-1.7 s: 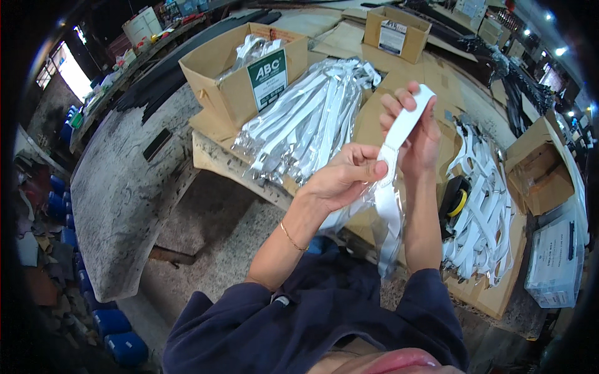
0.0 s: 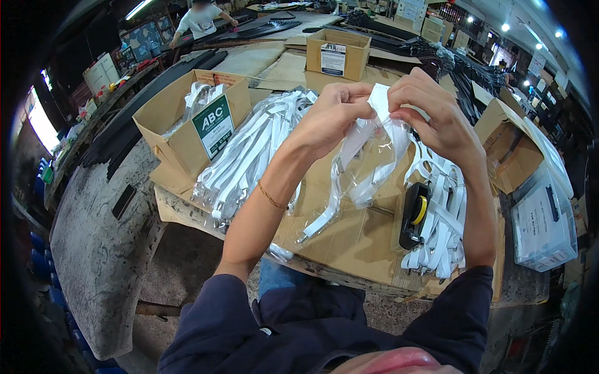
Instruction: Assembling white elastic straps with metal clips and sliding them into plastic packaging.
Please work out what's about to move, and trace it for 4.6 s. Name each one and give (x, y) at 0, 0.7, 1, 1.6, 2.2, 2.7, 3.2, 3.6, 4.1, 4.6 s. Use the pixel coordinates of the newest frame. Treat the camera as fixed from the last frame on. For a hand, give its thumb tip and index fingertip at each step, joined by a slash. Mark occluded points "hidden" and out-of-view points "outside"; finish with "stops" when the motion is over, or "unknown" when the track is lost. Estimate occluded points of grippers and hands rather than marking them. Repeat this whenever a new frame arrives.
white elastic suspenders in clear plastic sleeves: (373, 138) (358, 145) (349, 146) (363, 172) (363, 174) (356, 171) (357, 168) (348, 169) (345, 170) (337, 166)
left hand: (376, 108)/(386, 99) (361, 116)/(366, 105) (360, 115)/(359, 105) (377, 139)/(375, 128) (382, 140)/(372, 131) (375, 140)/(368, 129) (368, 137)/(371, 127) (363, 135)/(365, 128) (361, 134)/(356, 129) (349, 127)/(346, 123)
right hand: (396, 114)/(400, 106) (384, 116)/(375, 112) (372, 114)/(371, 108) (370, 133)/(361, 127) (399, 134)/(395, 125) (392, 140)/(390, 130) (387, 136)/(386, 128) (379, 132)/(377, 126) (371, 139)/(368, 130) (368, 132)/(364, 130)

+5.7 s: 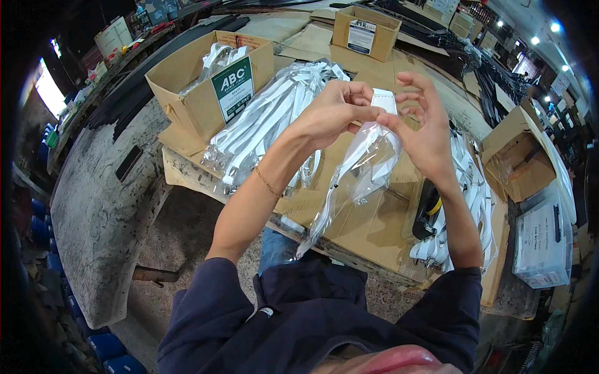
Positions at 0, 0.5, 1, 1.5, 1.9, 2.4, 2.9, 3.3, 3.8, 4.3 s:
white elastic suspenders in clear plastic sleeves: (370, 142) (371, 138) (368, 141) (377, 143) (375, 146) (373, 147) (377, 156) (379, 162) (384, 167) (386, 169)
left hand: (383, 115)/(374, 113) (386, 121)/(385, 104) (380, 114)/(383, 108) (392, 118)/(387, 112) (385, 120)/(383, 114) (384, 120)/(384, 113) (391, 126)/(391, 118) (391, 135)/(393, 130) (400, 137)/(394, 131) (397, 133)/(389, 121)
right hand: (387, 113)/(398, 87) (407, 105)/(410, 86) (398, 118)/(399, 111) (413, 103)/(411, 93) (410, 132)/(409, 122) (410, 131)/(409, 125) (399, 134)/(402, 125) (407, 136)/(400, 131) (404, 135)/(405, 129) (408, 134)/(398, 125)

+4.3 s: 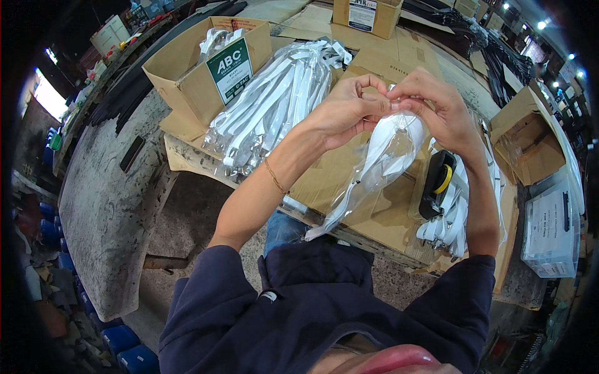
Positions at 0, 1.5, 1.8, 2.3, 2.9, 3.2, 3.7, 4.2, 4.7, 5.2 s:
white elastic suspenders in clear plastic sleeves: (386, 142) (382, 141) (383, 144) (382, 148) (372, 128) (367, 84) outside (402, 20) (388, 61) (371, 73)
left hand: (396, 104)/(388, 93) (392, 105)/(384, 85) (392, 109)/(389, 88) (390, 121)/(385, 85) (386, 107)/(370, 59) (385, 60)/(355, 27) unknown
right hand: (408, 106)/(396, 95) (396, 104)/(392, 88) (399, 108)/(388, 92) (395, 119)/(385, 95) (406, 91)/(418, 62) (387, 65)/(404, 34) unknown

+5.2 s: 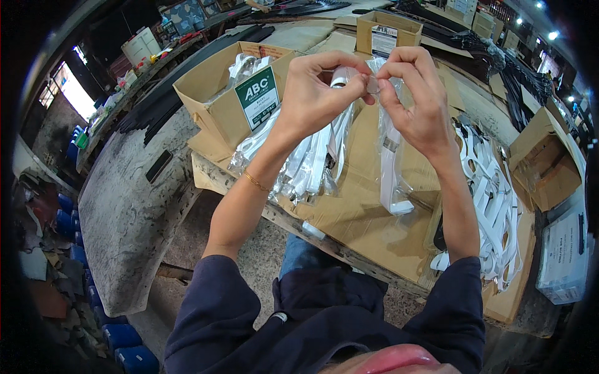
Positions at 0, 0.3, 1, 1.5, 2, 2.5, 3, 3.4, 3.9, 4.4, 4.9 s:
white elastic suspenders in clear plastic sleeves: (384, 108) (371, 107) (377, 126) (370, 138) (349, 169) (332, 226) (334, 227) (336, 228) (337, 225) (338, 220) (338, 217)
left hand: (362, 78)/(368, 74) (355, 82)/(359, 78) (357, 101)/(365, 101) (344, 129)/(342, 121) (335, 182)/(328, 187) (318, 236)/(323, 237) (326, 235)/(330, 237) (329, 237)/(333, 239) (334, 240)/(338, 241) (338, 241)/(341, 244) (339, 241)/(341, 245)
right hand: (385, 84)/(387, 76) (386, 104)/(372, 89) (370, 106)/(354, 78) (362, 132)/(344, 97) (343, 176)/(331, 146) (458, 237)/(458, 241) (463, 232)/(461, 235) (452, 253)/(455, 249) (437, 257)/(444, 243) (348, 236)/(346, 233) (346, 234)/(341, 231)

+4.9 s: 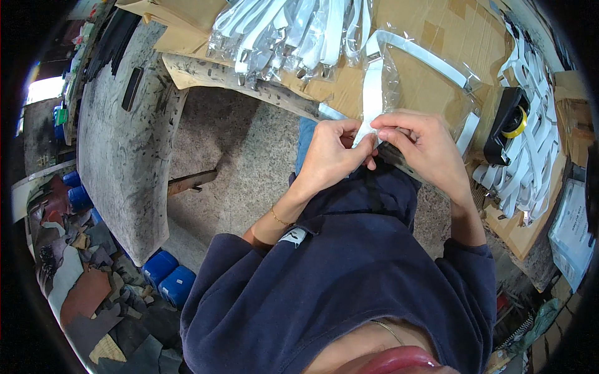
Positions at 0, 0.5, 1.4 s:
white elastic suspenders in clear plastic sleeves: (373, 103) (378, 103) (384, 97)
left hand: (373, 138)/(375, 142) (376, 141)/(376, 149) (379, 113)/(381, 130)
right hand: (386, 132)/(378, 124) (391, 136)/(383, 128) (393, 133)/(401, 126)

